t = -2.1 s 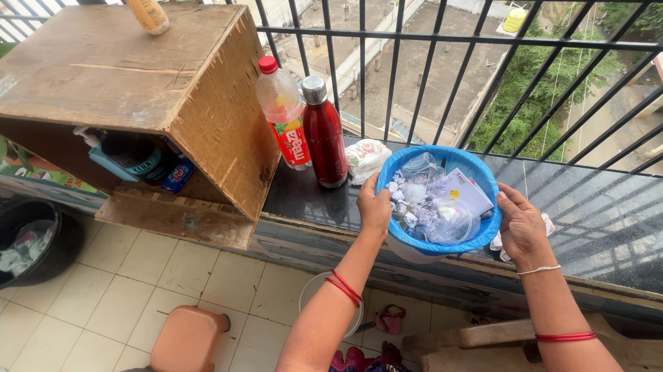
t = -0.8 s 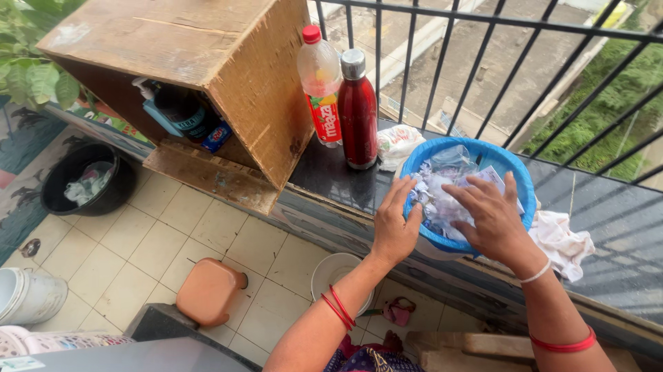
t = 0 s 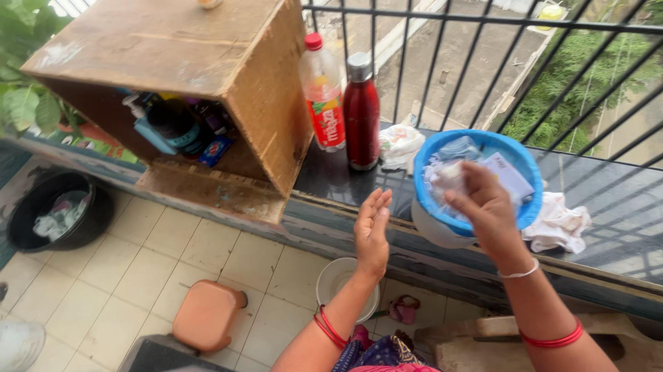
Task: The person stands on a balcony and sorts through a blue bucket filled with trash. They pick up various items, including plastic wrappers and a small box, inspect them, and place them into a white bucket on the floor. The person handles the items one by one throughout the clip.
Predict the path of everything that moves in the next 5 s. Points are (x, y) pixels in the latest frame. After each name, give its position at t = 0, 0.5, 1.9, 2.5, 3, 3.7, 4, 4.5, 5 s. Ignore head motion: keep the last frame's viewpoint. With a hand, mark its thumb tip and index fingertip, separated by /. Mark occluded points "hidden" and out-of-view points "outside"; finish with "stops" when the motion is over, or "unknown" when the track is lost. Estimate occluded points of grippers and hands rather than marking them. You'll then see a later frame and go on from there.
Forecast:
small crumpled clear plastic cup: (449, 183) (331, 245) hidden hidden hidden hidden hidden hidden hidden
round clear plastic container: (487, 208) (487, 208) (487, 208) (487, 208) (487, 208) (500, 189) (463, 187) (375, 215) (347, 261)
left hand: (383, 210)/(381, 190) (328, 251)/(331, 238) (353, 243)/(360, 233) (452, 200)/(461, 187) (457, 199)/(458, 188) (443, 195)/(449, 185) (412, 195)/(417, 181) (336, 226)/(340, 208) (321, 266)/(321, 257)
right hand: (449, 195)/(455, 167) (357, 249)/(360, 234) (369, 252)/(368, 242) (497, 202)/(508, 189) (518, 199)/(524, 205) (522, 190)/(526, 195) (486, 193)/(487, 194) (398, 223)/(398, 225) (362, 263)/(366, 265)

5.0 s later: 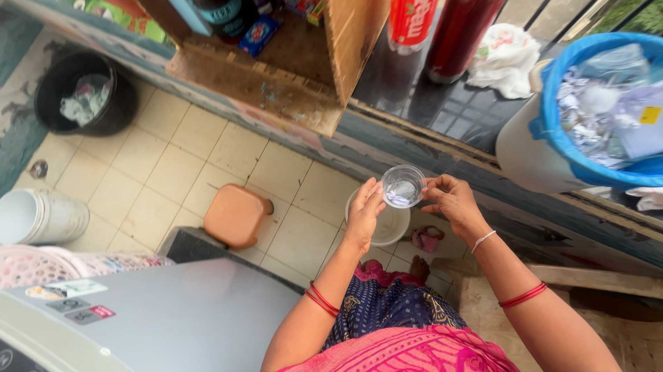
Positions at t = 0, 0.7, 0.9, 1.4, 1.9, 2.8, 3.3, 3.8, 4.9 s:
flat white box with yellow sticker: (642, 119) (642, 119) (642, 119) (642, 119) (642, 119) (642, 119) outside outside (410, 188)
left hand: (378, 190)/(374, 179) (374, 190)/(370, 183) (388, 180)/(385, 172) (414, 171)/(418, 158) (480, 158)/(482, 136) outside/(654, 87) outside/(638, 85) (626, 107)/(608, 87) (394, 189)/(383, 171)
right hand: (425, 190)/(429, 193) (427, 190)/(426, 189) (427, 185)/(426, 183) (444, 178)/(438, 174) (503, 167)/(494, 156) outside outside outside (420, 193)/(431, 164)

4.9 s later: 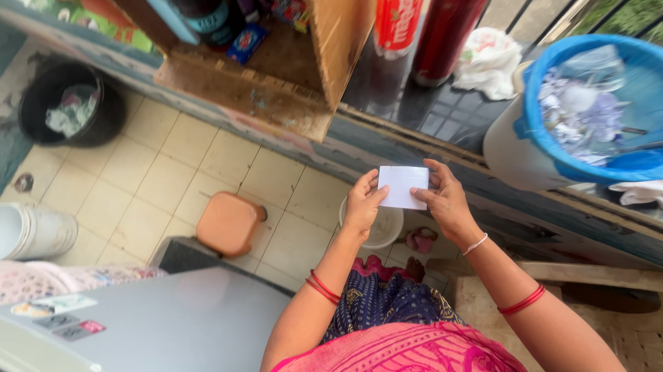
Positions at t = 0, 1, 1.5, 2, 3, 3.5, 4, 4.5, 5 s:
grey and white pen: (637, 148) (637, 148) (637, 148) (637, 148) hidden hidden outside (482, 179) (405, 208)
left hand: (387, 187)/(376, 171) (373, 195)/(362, 183) (421, 178)/(413, 158) (509, 164)/(496, 129) (652, 164)/(661, 124) (633, 162)/(639, 133) (610, 136)/(618, 109) (433, 177)/(434, 164) (371, 204)/(364, 199)
right hand: (413, 191)/(423, 162) (415, 194)/(418, 185) (430, 180)/(429, 171) (511, 161)/(505, 147) outside/(658, 133) outside outside (544, 181)/(546, 177) (427, 205)/(430, 192)

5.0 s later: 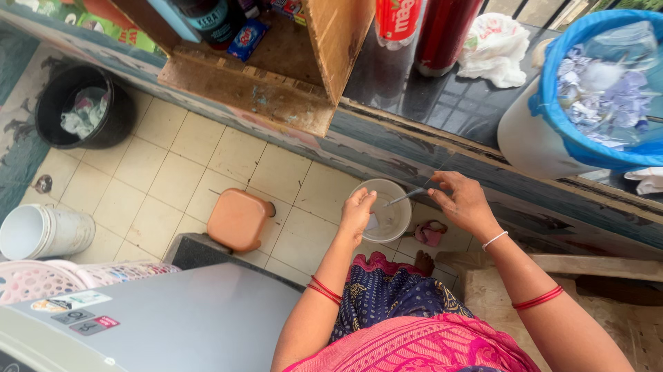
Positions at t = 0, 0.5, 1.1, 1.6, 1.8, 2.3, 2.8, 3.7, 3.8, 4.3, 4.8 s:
white cotton wad: (600, 76) (600, 76) (600, 76) (600, 76) (600, 76) (640, 64) outside (400, 187) (391, 194) hidden hidden
left hand: (374, 193)/(367, 189) (381, 179)/(378, 173) (464, 157)/(463, 144) (559, 123)/(559, 104) (582, 93)/(573, 75) (581, 67)/(558, 53) (575, 67)/(555, 51) (379, 172)/(380, 167) (375, 179)/(371, 173) (374, 174)/(372, 169) (419, 160)/(419, 146)
right hand: (430, 191)/(433, 178) (432, 182)/(432, 171) (479, 169)/(477, 155) (583, 133)/(582, 118) (647, 93)/(654, 79) (590, 78)/(581, 67) outside (410, 192)/(403, 185) (401, 199)/(395, 189) (404, 185)/(404, 174) (440, 175)/(437, 159)

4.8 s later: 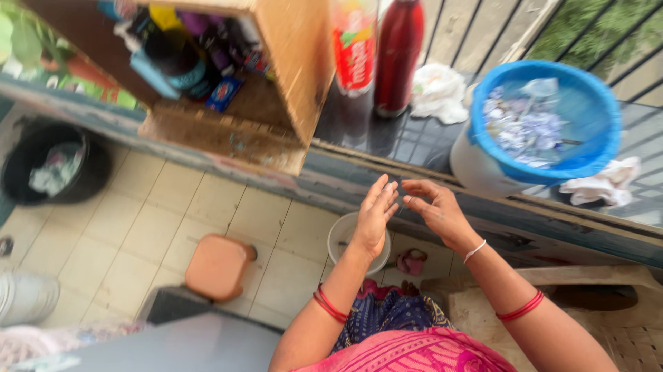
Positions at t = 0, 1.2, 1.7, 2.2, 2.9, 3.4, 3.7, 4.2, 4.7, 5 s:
small beige wrapper: hidden hidden (517, 116) (546, 99) (433, 146) (372, 209) (354, 251) hidden hidden hidden
left hand: (386, 188)/(386, 177) (499, 119)/(483, 104) (501, 119)/(484, 105) (505, 121)/(489, 109) (415, 159)/(417, 141) (353, 207)/(352, 199) (338, 217)/(333, 214) (355, 208)/(353, 201) (406, 174)/(404, 164) (453, 148)/(449, 131)
right hand: (406, 201)/(402, 188) (498, 135)/(495, 125) (537, 114)/(539, 111) (574, 98)/(572, 98) (452, 148)/(452, 131) (380, 208)/(378, 196) (373, 215)/(376, 202) (383, 208)/(385, 195) (422, 187)/(420, 171) (469, 157)/(468, 140)

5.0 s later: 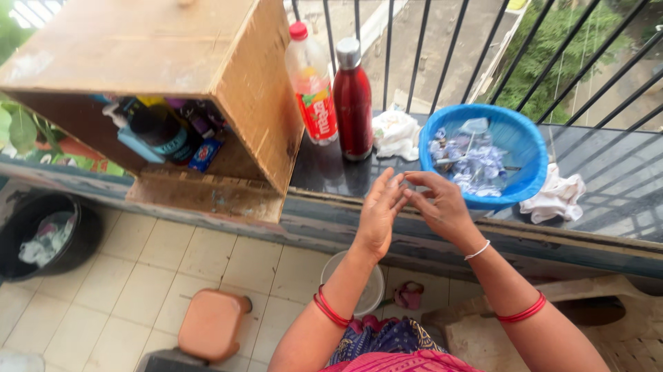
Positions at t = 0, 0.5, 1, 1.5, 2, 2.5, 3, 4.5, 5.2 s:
clear plastic cup: (474, 128) (474, 128) (467, 136) (478, 133) (389, 203) (353, 246) hidden hidden hidden
left hand: (393, 183)/(392, 169) (433, 149)/(424, 140) (432, 149)/(421, 142) (425, 158)/(417, 147) (360, 206)/(363, 191) (329, 245)/(335, 239) (326, 248)/(329, 242) (470, 152)/(461, 142) (451, 151)/(441, 146)
right hand: (407, 190)/(405, 176) (464, 140)/(473, 118) (459, 147)/(472, 122) (497, 127)/(491, 123) (396, 201)/(394, 189) (358, 241)/(359, 230) (360, 243)/(362, 232) (492, 155)/(492, 140) (493, 166)/(482, 163)

